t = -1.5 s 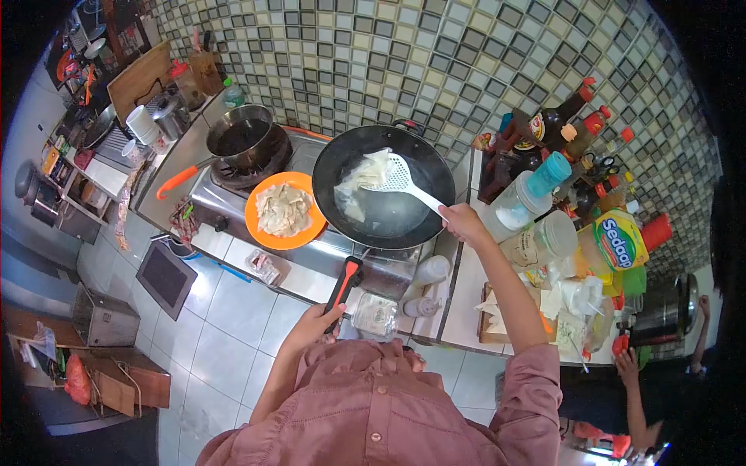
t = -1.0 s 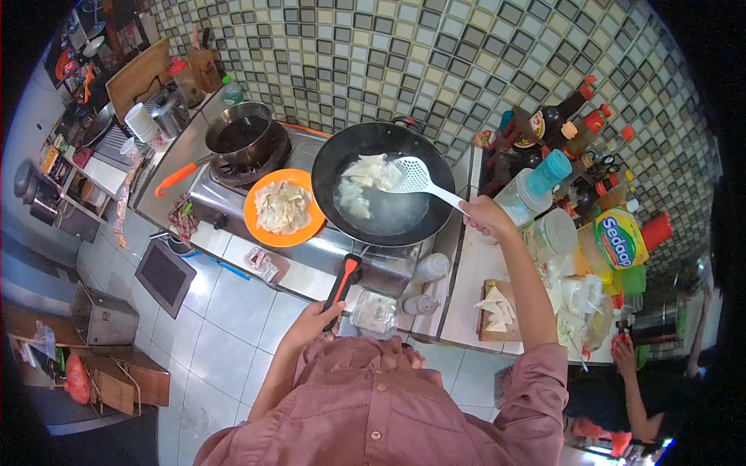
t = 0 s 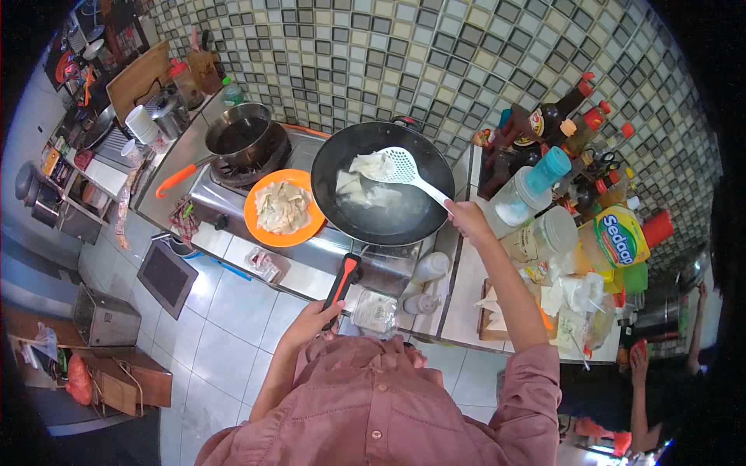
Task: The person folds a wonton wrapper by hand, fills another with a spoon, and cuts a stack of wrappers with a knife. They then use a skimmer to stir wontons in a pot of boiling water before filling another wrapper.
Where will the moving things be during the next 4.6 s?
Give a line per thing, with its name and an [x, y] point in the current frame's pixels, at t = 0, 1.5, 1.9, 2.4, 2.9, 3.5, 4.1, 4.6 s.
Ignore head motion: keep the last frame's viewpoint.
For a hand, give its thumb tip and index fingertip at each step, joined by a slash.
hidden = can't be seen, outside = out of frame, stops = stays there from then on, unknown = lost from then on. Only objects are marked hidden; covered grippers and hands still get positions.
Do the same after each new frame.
white plastic skimmer: [409, 175] [440, 196] [428, 211] [412, 207] [409, 203] [412, 196] [404, 207] [413, 209]
batch of boiled wontons: [367, 181] [376, 186] [382, 185] [382, 182] [382, 178] [384, 172] [381, 187] [369, 190]
right hand: [446, 201]/[449, 221] [477, 219]/[486, 228] [475, 228]/[488, 238] [453, 237]/[461, 257] [448, 252]/[450, 272] [447, 262]/[444, 281] [451, 255]/[458, 271] [459, 253]/[475, 266]

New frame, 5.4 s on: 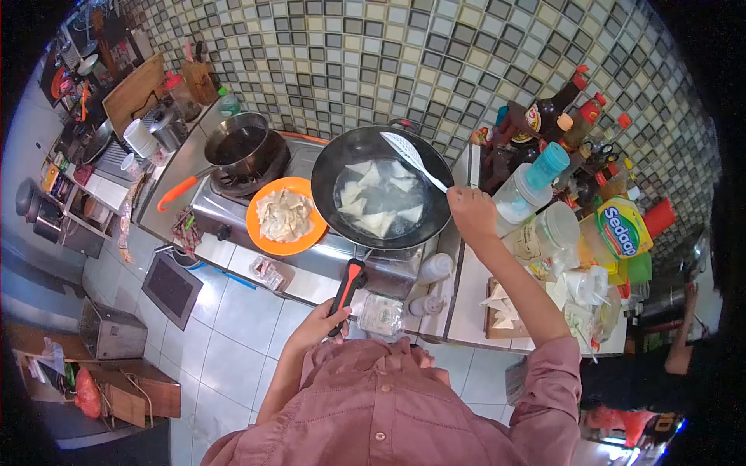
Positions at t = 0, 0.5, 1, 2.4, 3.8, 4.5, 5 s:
white plastic skimmer: [411, 158] [392, 170] [390, 190] [398, 199] stops
square wonton wrapper: hidden hidden hidden [554, 293] [521, 326] stops
metal spoon: [585, 341] [585, 341] [585, 341] [585, 341] [589, 334] [602, 327] [595, 322]
left hand: [351, 309]/[348, 312] [350, 308]/[348, 313] [337, 300]/[347, 314] [484, 336]/[474, 357] [546, 334]/[543, 325] stops
right hand: [459, 200]/[460, 195] [438, 211]/[439, 203] [440, 236]/[442, 229] [563, 293]/[571, 287] [603, 345]/[604, 346] [617, 328]/[613, 329] [611, 327]/[606, 327]

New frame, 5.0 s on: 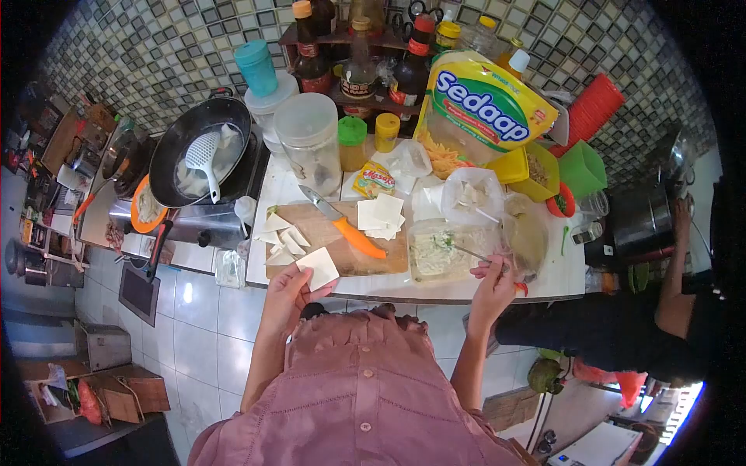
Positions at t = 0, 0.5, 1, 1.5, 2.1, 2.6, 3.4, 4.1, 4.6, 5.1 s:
square wonton wrapper: [318, 268] [325, 263] [375, 260] [389, 256] [396, 255] [394, 258] [393, 259] [381, 262] [390, 277] [376, 280]
metal spoon: [469, 252] [463, 253] [446, 262] [434, 281] [446, 285] [441, 294] [447, 289] [469, 269] hidden hidden
left hand: [307, 268]/[319, 262] [316, 268]/[325, 260] [366, 270]/[374, 254] [377, 269]/[387, 253] [386, 270]/[396, 252] [383, 271]/[394, 254] [381, 275]/[391, 259] [360, 258]/[375, 261] [368, 272]/[384, 272] [365, 304]/[366, 264]
right hand: [498, 259]/[489, 259] [513, 266]/[499, 263] [520, 274]/[502, 271] [464, 317]/[469, 304] [462, 333]/[474, 317] [461, 331]/[471, 316] [496, 325]/[487, 313] [511, 273]/[526, 269] [400, 268]/[399, 266] [383, 269]/[383, 266]

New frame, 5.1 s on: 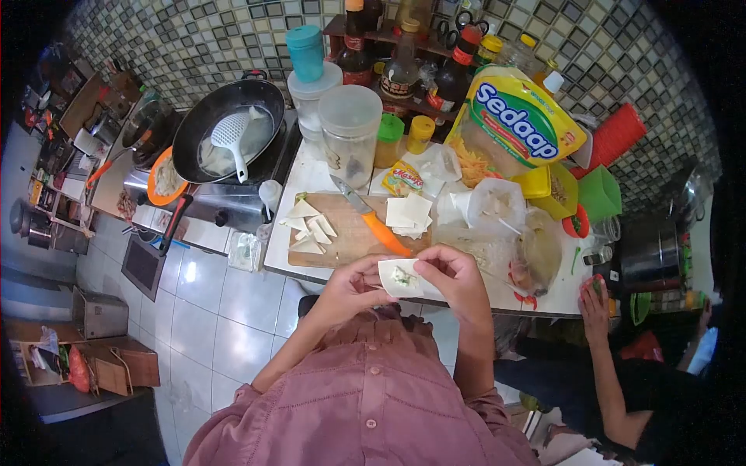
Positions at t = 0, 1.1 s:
square wonton wrapper: [400, 277] [374, 258]
left hand: [393, 298]/[398, 259] [378, 259]/[374, 251]
right hand: [416, 266]/[414, 263] [393, 269]/[396, 262]

